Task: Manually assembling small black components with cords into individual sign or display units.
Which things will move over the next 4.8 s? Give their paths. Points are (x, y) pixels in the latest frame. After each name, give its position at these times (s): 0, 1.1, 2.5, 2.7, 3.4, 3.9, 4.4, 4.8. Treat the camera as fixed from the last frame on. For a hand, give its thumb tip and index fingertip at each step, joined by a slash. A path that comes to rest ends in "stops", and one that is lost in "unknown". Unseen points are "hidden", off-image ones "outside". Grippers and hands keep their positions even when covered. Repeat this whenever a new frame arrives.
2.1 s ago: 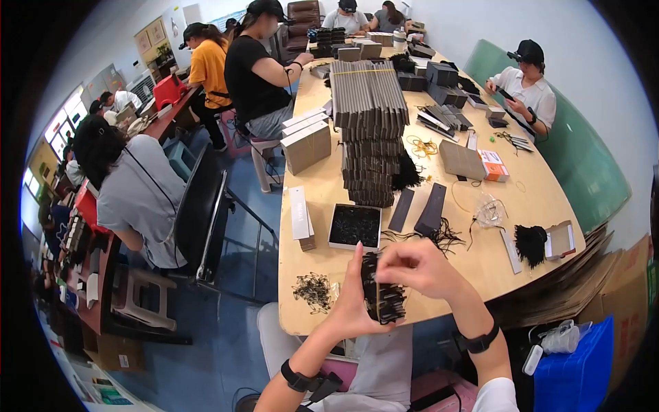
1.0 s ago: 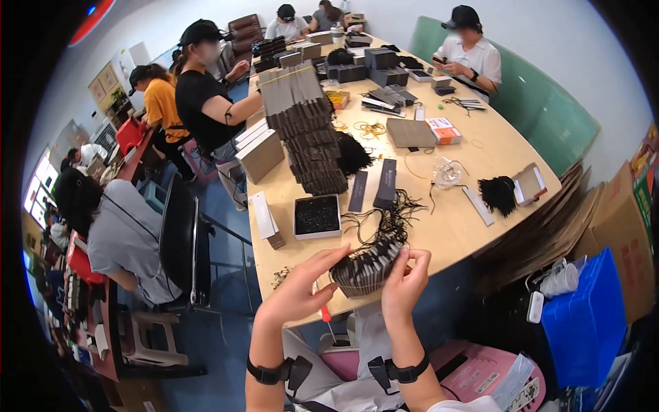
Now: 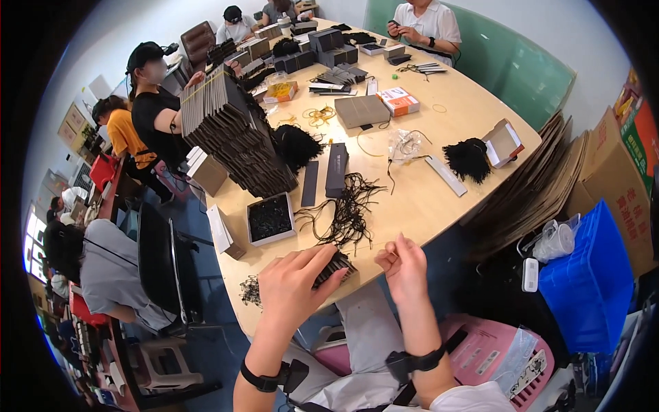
rubber-banded bundle of gray tags with black cords: (332, 268) (331, 262) (312, 269) (316, 266) (300, 271) (306, 266) (313, 269) (311, 278)
left hand: (341, 270)/(330, 250) (324, 282)/(341, 265) (329, 278)/(318, 270) (308, 267)/(304, 278) (260, 276)/(267, 289) (272, 267)/(270, 268) (309, 291)/(293, 257) (310, 299)/(298, 279)
right hand: (403, 233)/(395, 242) (405, 230)/(390, 212) (320, 277)/(295, 213) (314, 282)/(298, 252) (313, 284)/(301, 246) (318, 286)/(301, 243) (328, 286)/(327, 252) (323, 295)/(315, 236)

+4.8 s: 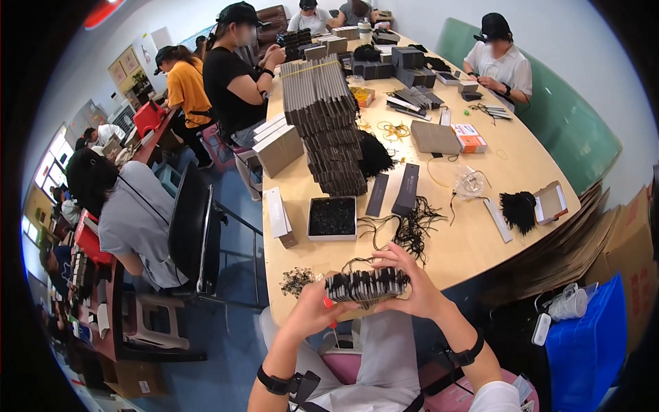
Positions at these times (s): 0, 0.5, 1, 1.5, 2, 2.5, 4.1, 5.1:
rubber-banded bundle of gray tags with black cords: (366, 286) (368, 277) (346, 251) (344, 271) (314, 255) (293, 246) (302, 64) (308, 68)
left hand: (356, 306)/(349, 285) (365, 304)/(360, 275) (368, 282)/(345, 252) (354, 302)/(333, 263) (332, 272)/(307, 245) (320, 270)/(291, 240) (319, 319)/(315, 301) (310, 326)/(309, 316)
right hand: (374, 305)/(384, 248) (374, 295)/(389, 238) (346, 302)/(384, 236) (363, 311)/(367, 271) (336, 310)/(357, 234) (320, 298)/(326, 219) (284, 86)/(322, 42) (293, 138)/(304, 123)

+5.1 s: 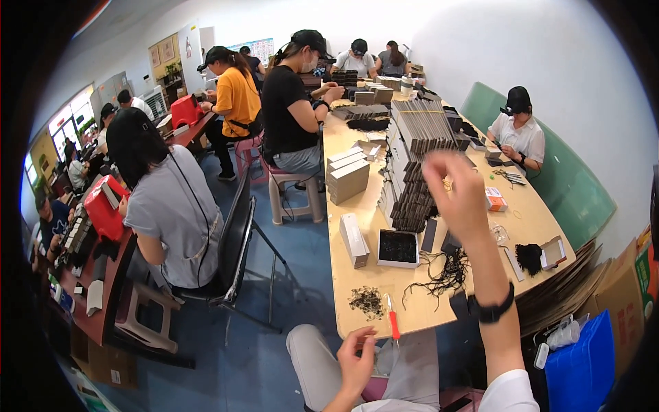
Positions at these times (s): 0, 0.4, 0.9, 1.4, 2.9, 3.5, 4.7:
loose tangle of black cords: (445, 276) (445, 276) (445, 276) (445, 276) (445, 276) (445, 276) (454, 264)
left hand: (369, 338)/(369, 329) (354, 333)/(351, 323) (353, 331)/(353, 323) (388, 247)/(379, 227) (391, 214)/(384, 203) (389, 218)/(380, 203) (346, 311)/(346, 300)
right hand: (425, 177)/(430, 169) (448, 253)/(453, 233) (414, 221)/(441, 184) (409, 217)/(418, 197) (413, 215)/(416, 203) (420, 216)/(424, 199) (431, 287)/(432, 285)

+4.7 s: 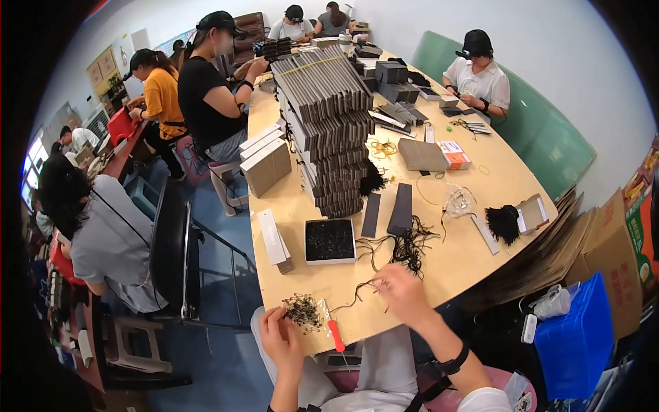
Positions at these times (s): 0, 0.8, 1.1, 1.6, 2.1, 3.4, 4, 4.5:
stack of white tags: (272, 236) (268, 225) (256, 219) (292, 320) (315, 373) (340, 380) (318, 374) (340, 379)
stack of black tags: (402, 207) (402, 197) (413, 186) (399, 287) (387, 349) (384, 342) (374, 362) (381, 344)
left hand: (286, 322)/(283, 311) (281, 239)/(265, 234) (265, 234)/(249, 225) (299, 331)/(272, 309) (325, 382)/(302, 365) (348, 384)/(327, 375) (333, 378)/(312, 369) (346, 382)/(329, 373)
right hand: (381, 282)/(383, 279) (394, 206)/(409, 209) (406, 200)/(423, 200) (390, 305)/(397, 292) (382, 361)/(386, 346) (374, 349)/(380, 338) (365, 369)/(373, 359) (370, 351)/(377, 341)

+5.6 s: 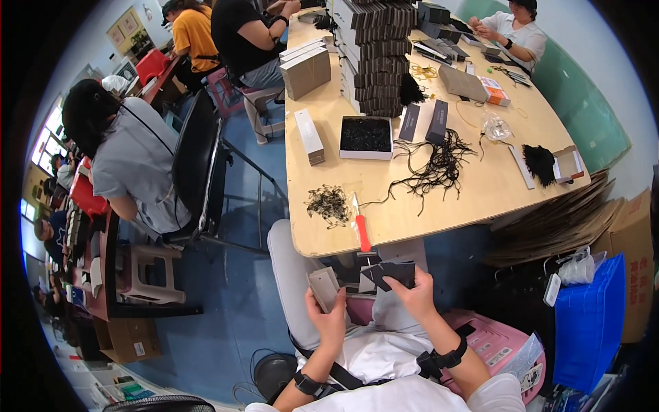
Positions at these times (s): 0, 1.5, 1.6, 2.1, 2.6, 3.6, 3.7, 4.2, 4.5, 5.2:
stack of white tags: (324, 288) (335, 294) (335, 298) (352, 299) (353, 296) (331, 291) (327, 297) (337, 299) (347, 298) (346, 287)
stack of black tags: (394, 275) (394, 283) (390, 284) (396, 270) (417, 275) (392, 281) (394, 282) (397, 278) (393, 267) (407, 282)
left hand: (344, 290)/(324, 283) (351, 296)/(334, 287) (353, 301)/(334, 288) (360, 306)/(346, 294) (361, 297)/(348, 293) (348, 293)/(333, 285) (346, 297)/(329, 286) (352, 302)/(337, 293) (356, 302)/(342, 294) (362, 289)/(349, 284)
right hand: (385, 280)/(390, 270) (391, 286)/(396, 278) (391, 286)/(394, 279) (386, 273)/(392, 266) (404, 280)/(409, 268) (385, 285)/(389, 278) (386, 283)/(391, 276) (386, 285)/(390, 274) (381, 275)/(384, 266) (395, 290)/(399, 282)

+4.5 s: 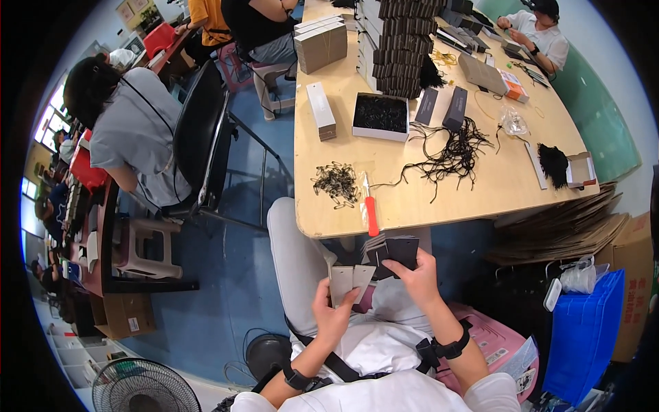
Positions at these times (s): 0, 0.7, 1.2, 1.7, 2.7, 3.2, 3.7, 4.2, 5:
stack of white tags: (348, 283) (348, 272) (340, 283) (358, 280) (329, 274) (344, 284) (366, 279) (361, 279) (319, 267)
stack of black tags: (398, 254) (413, 272) (409, 260) (415, 262) (400, 267) (402, 260) (412, 258) (405, 275) (396, 263)
left hand: (357, 289)/(344, 279) (365, 276)/(351, 269) (354, 288)/(341, 275) (368, 284)/(360, 273) (348, 273)/(344, 268) (356, 289)/(355, 282) (380, 288)/(371, 280) (384, 287)/(378, 279) (336, 269)/(335, 270)
right hand: (386, 262)/(390, 253) (399, 279)/(403, 271) (392, 265)/(396, 260) (401, 268)/(407, 257) (388, 273)/(390, 264) (386, 268)/(389, 259) (397, 261)/(401, 254) (396, 280)/(402, 270) (386, 264)/(390, 258)

